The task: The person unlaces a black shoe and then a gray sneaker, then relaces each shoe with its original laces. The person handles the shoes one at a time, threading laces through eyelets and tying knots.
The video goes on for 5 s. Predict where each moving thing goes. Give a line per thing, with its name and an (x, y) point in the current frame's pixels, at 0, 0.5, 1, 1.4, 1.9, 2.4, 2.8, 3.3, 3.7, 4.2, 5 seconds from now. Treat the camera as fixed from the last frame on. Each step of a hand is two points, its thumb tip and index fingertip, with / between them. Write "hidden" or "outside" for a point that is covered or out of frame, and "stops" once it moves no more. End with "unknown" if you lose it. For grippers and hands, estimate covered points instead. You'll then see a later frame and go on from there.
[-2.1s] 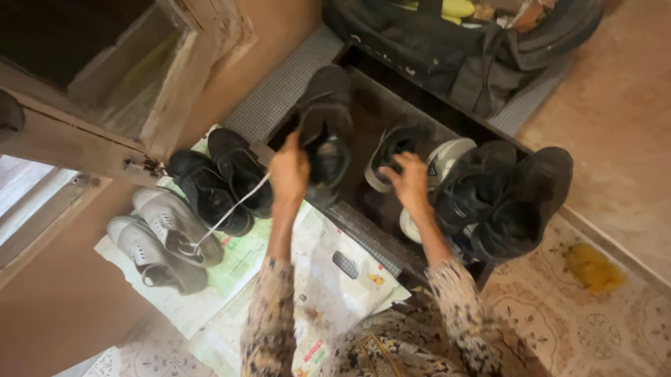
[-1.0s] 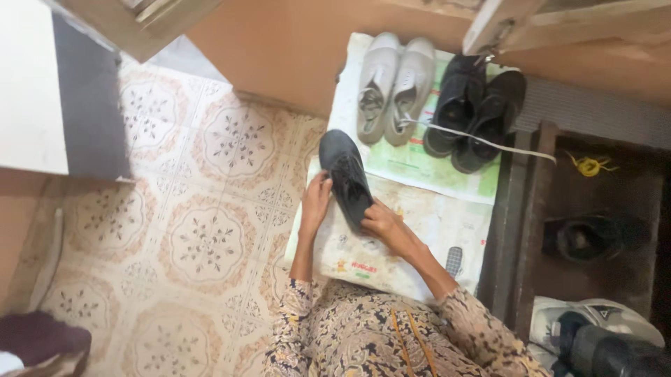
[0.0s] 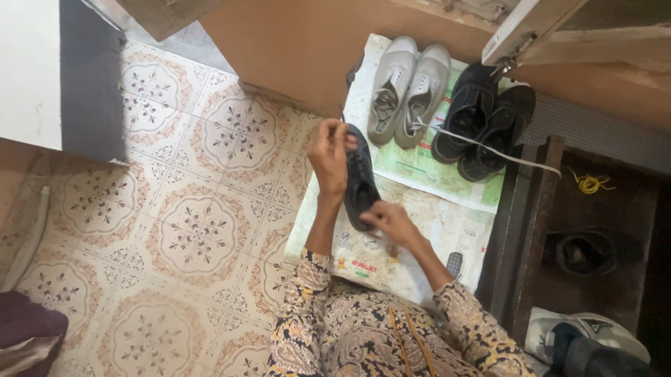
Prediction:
left hand: (342, 124)/(343, 121) (358, 189)/(355, 183) (357, 186)/(356, 182) (358, 184)/(359, 180) (361, 189)/(359, 187) (360, 189)/(358, 188) (363, 189)/(360, 185) (361, 180)/(355, 177) (354, 187)/(358, 187) (364, 188)/(359, 183) (293, 174)/(276, 158)
right hand: (365, 215)/(369, 214) (365, 184)/(365, 178) (367, 187)/(367, 181) (371, 182)/(372, 178) (370, 185)/(368, 179) (432, 131)/(422, 137) (371, 188)/(370, 179) (378, 191)/(373, 170) (370, 182)/(368, 166) (370, 184)/(371, 179) (400, 160)/(404, 140)

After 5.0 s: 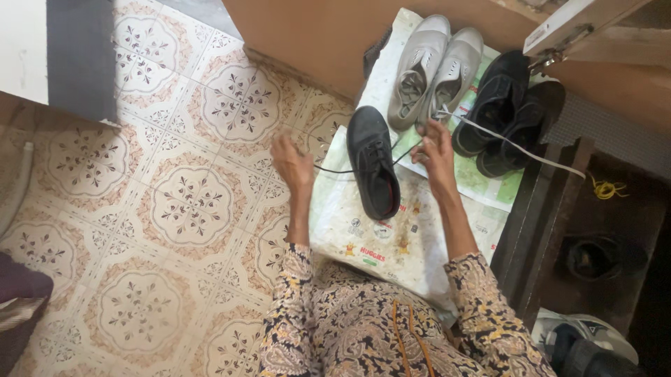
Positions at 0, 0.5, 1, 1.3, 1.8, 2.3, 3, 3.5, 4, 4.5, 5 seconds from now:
left hand: (304, 147)/(289, 128) (370, 168)/(370, 152) (381, 176)/(386, 160) (386, 173)/(389, 163) (386, 227)/(378, 219) (374, 159)/(365, 148) (374, 181)/(355, 155) (363, 175)/(348, 147) (359, 159)/(361, 147) (361, 146)/(356, 136) (381, 170)/(376, 147)
right hand: (419, 144)/(425, 124) (393, 169)/(399, 151) (392, 170)/(396, 157) (392, 170)/(396, 156) (391, 166)/(399, 151) (380, 178)/(378, 170) (376, 168)/(369, 166) (399, 185)/(398, 199) (372, 192)/(375, 187) (380, 163)/(382, 143) (391, 154)/(393, 135)

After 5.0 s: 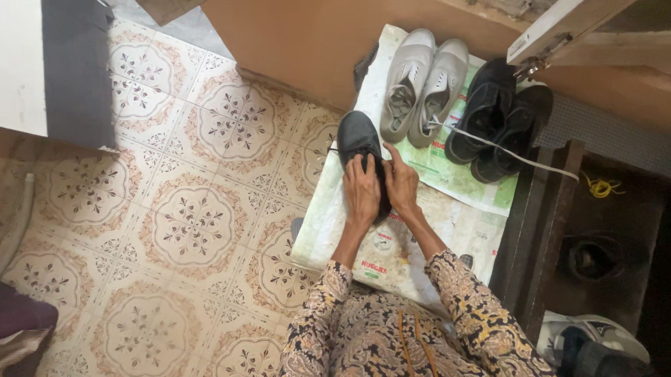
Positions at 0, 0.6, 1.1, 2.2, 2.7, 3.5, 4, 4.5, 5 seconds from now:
left hand: (378, 177)/(371, 156) (371, 215)/(366, 213) (371, 189)/(371, 183) (372, 169)/(362, 150) (374, 169)/(364, 141) (359, 154)/(352, 154) (383, 183)/(378, 171) (369, 138)/(370, 136) (372, 162)/(375, 163)
right hand: (386, 161)/(387, 143) (386, 159)/(386, 142) (385, 159)/(385, 142) (385, 146)/(382, 139) (379, 160)/(376, 155) (377, 167)/(382, 144) (381, 165)/(384, 142) (379, 167)/(380, 151) (384, 165)/(380, 139)

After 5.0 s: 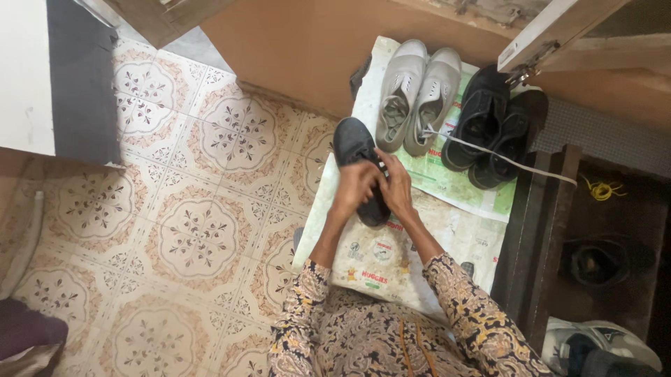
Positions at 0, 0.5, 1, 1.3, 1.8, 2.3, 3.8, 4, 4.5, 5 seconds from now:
black lace-up shoe: (362, 171) (361, 171) (364, 170) (363, 170) (362, 170) (356, 165) (574, 219) (593, 231) (608, 202) (608, 202)
dark gray lace-up sneaker: (603, 359) (603, 359) (603, 359) (603, 359) (603, 359) (603, 359) (603, 359) (603, 359) outside outside
left hand: (370, 172)/(374, 173) (363, 155)/(361, 155) (362, 149)/(357, 144) (370, 159)/(366, 156) (375, 165)/(374, 159) (373, 212)/(377, 203) (597, 213)/(626, 212) (608, 238)/(645, 235) outside (584, 244)/(632, 225)
right hand: (383, 174)/(378, 148) (381, 171)/(390, 143) (373, 167)/(377, 142) (375, 170)/(382, 149) (389, 182)/(380, 178) (380, 198)/(374, 183) (531, 271)/(541, 274) (543, 268)/(553, 271) (551, 291)/(584, 293) (556, 244)/(568, 233)

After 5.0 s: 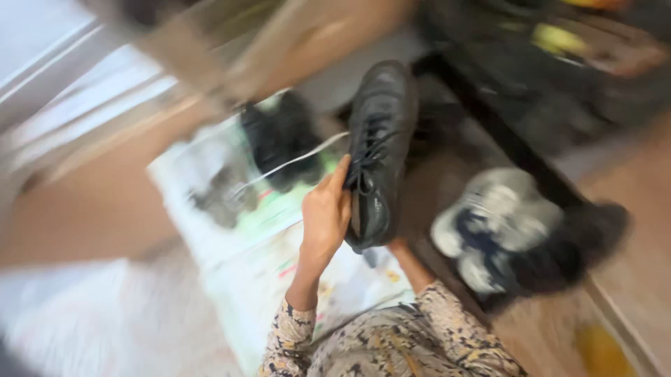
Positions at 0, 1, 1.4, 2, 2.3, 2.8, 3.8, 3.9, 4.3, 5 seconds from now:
dark gray lace-up sneaker: (377, 155) (225, 263) (218, 266) (229, 259) (238, 252) (229, 258) (237, 252) (238, 251) (239, 250) (241, 234)
left hand: (342, 192)/(347, 156) (221, 252)/(218, 249) (184, 244)/(181, 245) (225, 267)/(215, 266) (214, 264)/(224, 265) (223, 270)/(208, 271) (233, 260)/(221, 249) (238, 256)/(232, 251) (247, 265)/(241, 260) (274, 273)/(268, 286)
right hand: (367, 188)/(367, 173) (248, 264)/(233, 252) (248, 262)/(232, 253) (234, 253)/(234, 248) (249, 223)/(252, 229) (246, 255)/(239, 235) (256, 231)/(254, 220) (256, 230)/(254, 220) (255, 226)/(257, 215) (248, 218)/(246, 208)

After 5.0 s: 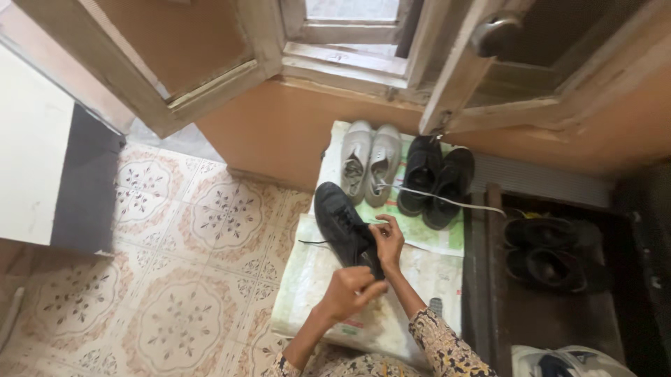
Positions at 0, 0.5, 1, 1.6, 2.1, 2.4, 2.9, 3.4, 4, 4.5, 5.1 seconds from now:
dark gray lace-up sneaker: (348, 232) (403, 246) (429, 268) (436, 279) (430, 277) (430, 283) (433, 291) (432, 284) (435, 283) (429, 281) (430, 284)
left hand: (383, 286)/(366, 291) (392, 253)/(386, 230) (418, 277)/(417, 261) (432, 276)/(430, 263) (436, 259)/(430, 263) (440, 255)/(430, 268) (452, 257)/(443, 245) (441, 288)/(437, 277) (446, 296)/(443, 283) (443, 288)/(439, 283) (473, 322)/(462, 320)
right hand: (370, 227)/(376, 219) (417, 239)/(422, 235) (451, 267)/(454, 262) (456, 283)/(467, 269) (449, 283)/(455, 265) stops

